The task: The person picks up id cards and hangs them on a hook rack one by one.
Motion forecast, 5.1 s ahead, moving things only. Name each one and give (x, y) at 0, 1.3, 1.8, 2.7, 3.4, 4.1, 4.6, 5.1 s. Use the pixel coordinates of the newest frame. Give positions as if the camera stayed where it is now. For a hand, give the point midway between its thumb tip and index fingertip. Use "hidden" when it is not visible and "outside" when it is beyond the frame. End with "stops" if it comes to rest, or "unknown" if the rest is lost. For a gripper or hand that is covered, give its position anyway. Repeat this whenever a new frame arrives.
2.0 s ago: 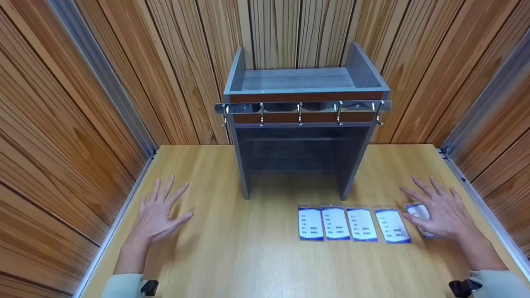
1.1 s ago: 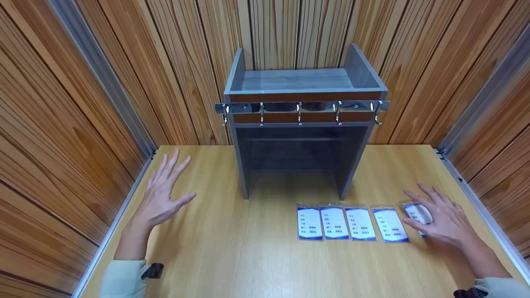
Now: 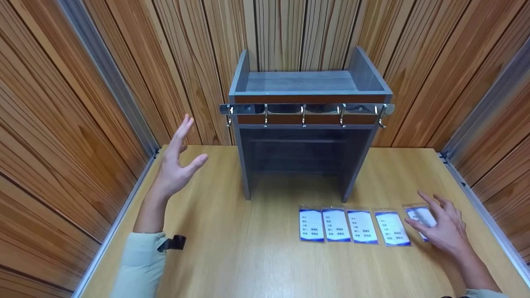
blue and white ID card in clear sleeve: (422, 219) (422, 219) (422, 219) (421, 220) (418, 212) (415, 208) (412, 207) (409, 202)
left hand: (204, 138) (223, 111) (234, 104) (239, 101) stops
right hand: (417, 205) (419, 207) (418, 210) (420, 211) (416, 207) (414, 203) (410, 200) (409, 196)

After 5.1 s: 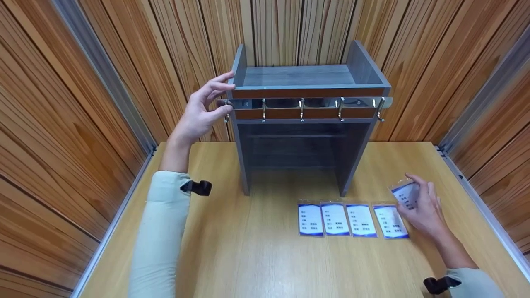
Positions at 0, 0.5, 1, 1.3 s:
blue and white ID card in clear sleeve: (407, 196) (402, 190) (396, 186) (395, 183)
right hand: (407, 189) (403, 183) (397, 179) (395, 175)

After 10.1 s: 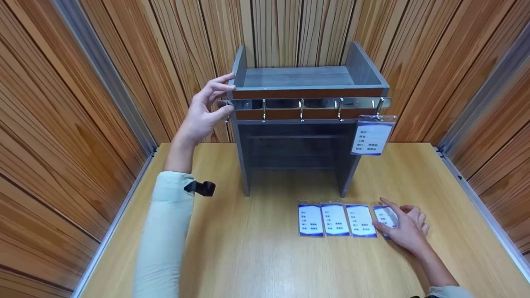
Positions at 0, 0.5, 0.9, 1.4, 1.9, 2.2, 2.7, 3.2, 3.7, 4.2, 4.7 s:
blue and white ID card in clear sleeve: (387, 219) (387, 219) (386, 217) (386, 215) (386, 214) (387, 211) (385, 205) (381, 201) (372, 197) (361, 195) (350, 187)
right hand: (381, 210) (382, 212) (383, 211) (384, 209) (385, 209) (385, 207) (384, 201) (380, 195) (372, 193) (360, 190) (348, 182)

